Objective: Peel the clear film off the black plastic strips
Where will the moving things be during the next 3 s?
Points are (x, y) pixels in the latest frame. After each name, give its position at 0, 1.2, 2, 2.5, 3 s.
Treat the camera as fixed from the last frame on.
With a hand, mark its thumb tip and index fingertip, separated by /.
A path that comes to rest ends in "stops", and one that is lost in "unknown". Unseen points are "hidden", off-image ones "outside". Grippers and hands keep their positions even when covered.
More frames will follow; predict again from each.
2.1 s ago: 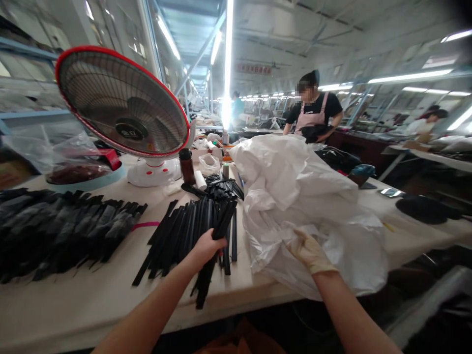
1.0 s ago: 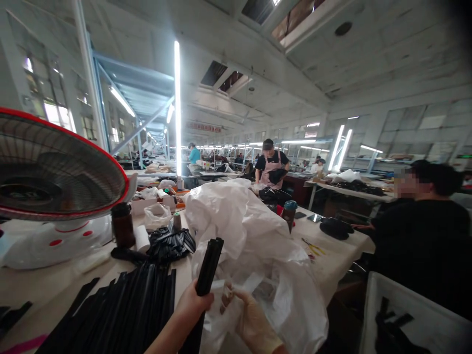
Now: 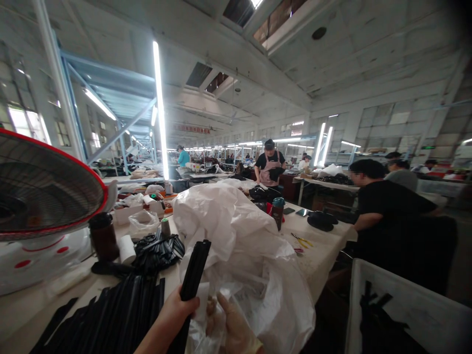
bundle of black plastic strips: (189, 293) outside outside (166, 349) (167, 331)
black plastic strip: hidden hidden (199, 326) (203, 309) (209, 300)
clear plastic film sleeves: (206, 305) hidden (226, 295) (226, 289) (213, 309)
left hand: (198, 297)/(195, 293) (184, 350)/outside outside unknown

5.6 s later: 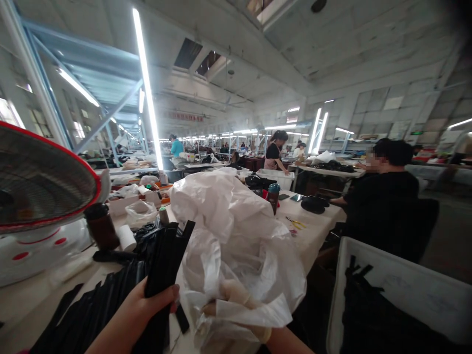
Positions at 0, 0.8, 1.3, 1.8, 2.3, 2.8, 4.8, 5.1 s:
bundle of black plastic strips: (162, 283) (178, 332) (179, 352) (172, 353) (176, 352) (179, 350) outside outside
black plastic strip: hidden hidden (214, 315) (204, 312) (208, 311) (211, 310) (191, 313) (175, 310)
clear plastic film sleeves: (210, 310) (235, 281) (233, 271) (228, 279) (230, 279) (232, 281) (197, 314) (203, 306)
left hand: (182, 282)/(172, 295) (194, 313)/(187, 315) (196, 353)/(190, 350) (190, 349)/(186, 341) unknown
right hand: (206, 312)/(206, 307) (234, 261)/(238, 272) (228, 261)/(231, 272) (222, 272)/(230, 294) (223, 274)/(228, 291) (226, 276)/(232, 295) (192, 294)/(200, 307) (197, 280)/(196, 281)

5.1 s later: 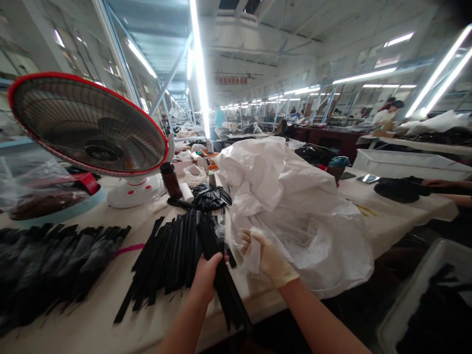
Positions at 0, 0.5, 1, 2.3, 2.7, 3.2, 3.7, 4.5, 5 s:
bundle of black plastic strips: (219, 272) (222, 271) (228, 242) (239, 264) (226, 265) (232, 268) (232, 268) (213, 259) (237, 229)
black plastic strip: hidden hidden hidden hidden (251, 255) (254, 251) (252, 251) (228, 243) hidden
clear plastic film sleeves: (252, 252) (250, 253) hidden (261, 246) (259, 257) (269, 249) (266, 243) (263, 255) (266, 240)
left hand: (223, 255)/(222, 253) (234, 256)/(227, 255) (241, 252)/(233, 250) (250, 277)/(246, 267) (241, 272)/(233, 272) (247, 272)/(240, 272) (248, 270)/(239, 274) (225, 237)/(220, 239) (287, 249)/(285, 248)

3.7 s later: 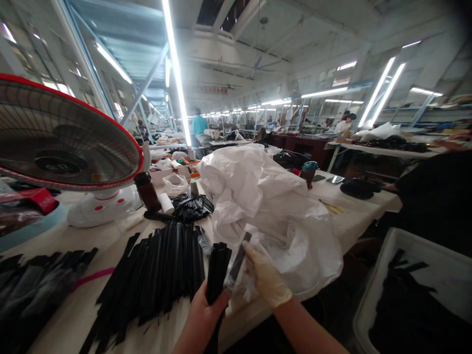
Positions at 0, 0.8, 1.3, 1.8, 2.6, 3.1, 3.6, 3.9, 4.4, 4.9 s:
bundle of black plastic strips: (215, 285) (196, 277) (220, 241) (217, 262) (212, 277) (210, 278) (207, 297) (208, 299) (204, 295) (200, 300)
black plastic strip: (237, 264) (212, 257) hidden hidden hidden hidden hidden hidden hidden hidden
black plastic strip: hidden hidden hidden hidden hidden hidden (227, 270) (232, 279) (233, 262) (212, 281)
clear plastic film sleeves: (249, 254) (247, 266) (249, 250) (246, 270) (232, 279) (232, 284) (251, 245) (250, 244) (256, 238) (238, 259)
left hand: (231, 286)/(222, 291) (209, 251)/(203, 253) (271, 257)/(269, 256) (243, 273)/(232, 270) (231, 271)/(223, 267) (224, 270)/(219, 267) (222, 279)/(218, 285) (224, 281)/(219, 283) (220, 283)/(214, 286) (212, 283)/(208, 295)
right hand: (246, 249)/(243, 260) (250, 243)/(244, 243) (242, 247)/(233, 249) (238, 261)/(235, 266) (227, 273)/(228, 284) (220, 289)/(224, 296) (249, 242)/(254, 253) (246, 243)/(251, 256) (234, 257)/(234, 264) (228, 256)/(228, 261)

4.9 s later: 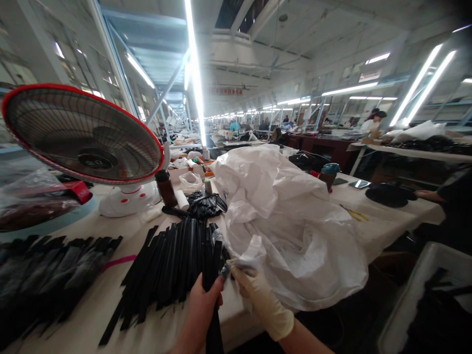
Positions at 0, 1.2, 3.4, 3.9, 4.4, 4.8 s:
bundle of black plastic strips: (211, 292) (214, 299) hidden hidden (221, 284) (216, 258)
black plastic strip: (223, 274) (229, 260) (216, 240) (216, 240) (216, 240) hidden
black plastic strip: hidden hidden (242, 260) (236, 262) (228, 252) (228, 252)
clear plastic film sleeves: (249, 256) (244, 263) (260, 236) (244, 269) (250, 263) (254, 258)
right hand: (240, 252)/(239, 257) (240, 249)/(234, 258) (249, 241)/(243, 248) (246, 249)/(238, 256) unknown

